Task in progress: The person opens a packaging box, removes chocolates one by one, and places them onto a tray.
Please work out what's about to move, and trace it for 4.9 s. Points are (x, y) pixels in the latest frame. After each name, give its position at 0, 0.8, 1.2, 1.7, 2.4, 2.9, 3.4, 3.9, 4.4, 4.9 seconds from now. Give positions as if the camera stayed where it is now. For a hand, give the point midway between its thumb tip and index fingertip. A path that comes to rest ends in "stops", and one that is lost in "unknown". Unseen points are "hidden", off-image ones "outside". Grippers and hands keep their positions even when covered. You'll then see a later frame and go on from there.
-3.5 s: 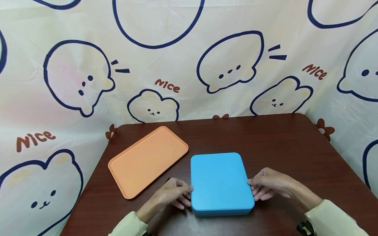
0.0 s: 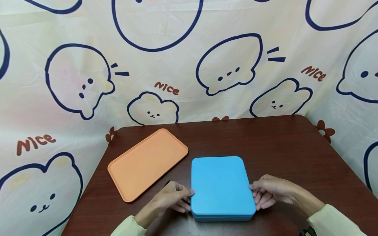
blue square tin lid: (222, 184) (222, 182) (222, 182) (222, 181) (221, 172) (221, 173) (221, 169) (221, 164) (218, 151) (213, 143)
left hand: (191, 196) (190, 194) (189, 188) (190, 185) (189, 173) (188, 172) (184, 166) (185, 161) (181, 158) (181, 152)
right hand: (247, 193) (246, 190) (245, 186) (244, 181) (243, 166) (240, 165) (242, 159) (242, 155) (242, 155) (241, 146)

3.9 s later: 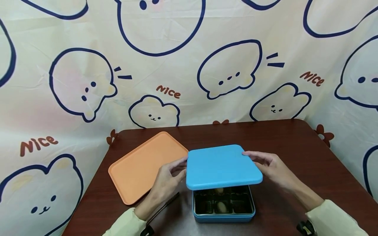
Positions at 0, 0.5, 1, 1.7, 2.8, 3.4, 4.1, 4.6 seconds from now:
blue square tin lid: (222, 167) (219, 153) (214, 145) (215, 141) (219, 136) (218, 138) (217, 142) (217, 144)
left hand: (186, 164) (183, 160) (182, 154) (184, 146) (192, 139) (192, 140) (192, 146) (192, 148)
right hand: (243, 157) (243, 157) (242, 149) (239, 140) (239, 133) (237, 134) (235, 139) (234, 143)

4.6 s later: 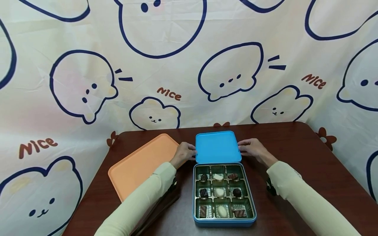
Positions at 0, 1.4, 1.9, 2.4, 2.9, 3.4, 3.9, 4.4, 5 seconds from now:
dark metal tongs: (157, 214) (157, 214) (157, 214) (157, 214) (157, 214) (155, 212) (154, 211) (155, 199) (155, 184)
left hand: (193, 151) (192, 155) (181, 170) (172, 181) (163, 193) (154, 205) (152, 211) (156, 199) (160, 182)
right hand: (235, 145) (240, 151) (242, 164) (241, 175) (242, 178) stops

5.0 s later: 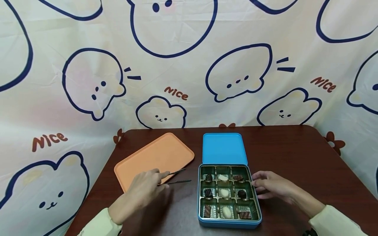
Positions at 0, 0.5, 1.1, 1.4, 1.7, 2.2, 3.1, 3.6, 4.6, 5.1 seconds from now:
dark metal tongs: (161, 182) (166, 172) (178, 170) (182, 168) (185, 169) (187, 166) (193, 164) stops
left hand: (166, 180) (170, 172) (180, 171) (183, 170) (184, 172) (188, 170) (188, 171) (193, 167) stops

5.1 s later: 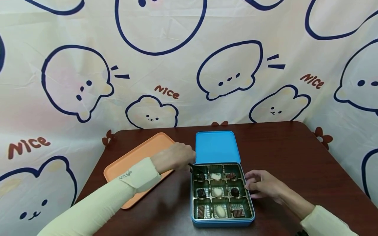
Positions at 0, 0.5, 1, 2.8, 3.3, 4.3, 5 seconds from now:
dark metal tongs: (189, 163) (187, 160) (184, 154) (163, 150) (167, 143) (195, 157) (202, 161)
dark round chocolate: (201, 177) (201, 174) (200, 166) (177, 156) (177, 156) hidden hidden
left hand: (186, 168) (182, 166) (179, 161) (158, 153) (163, 149) (194, 165) (201, 166)

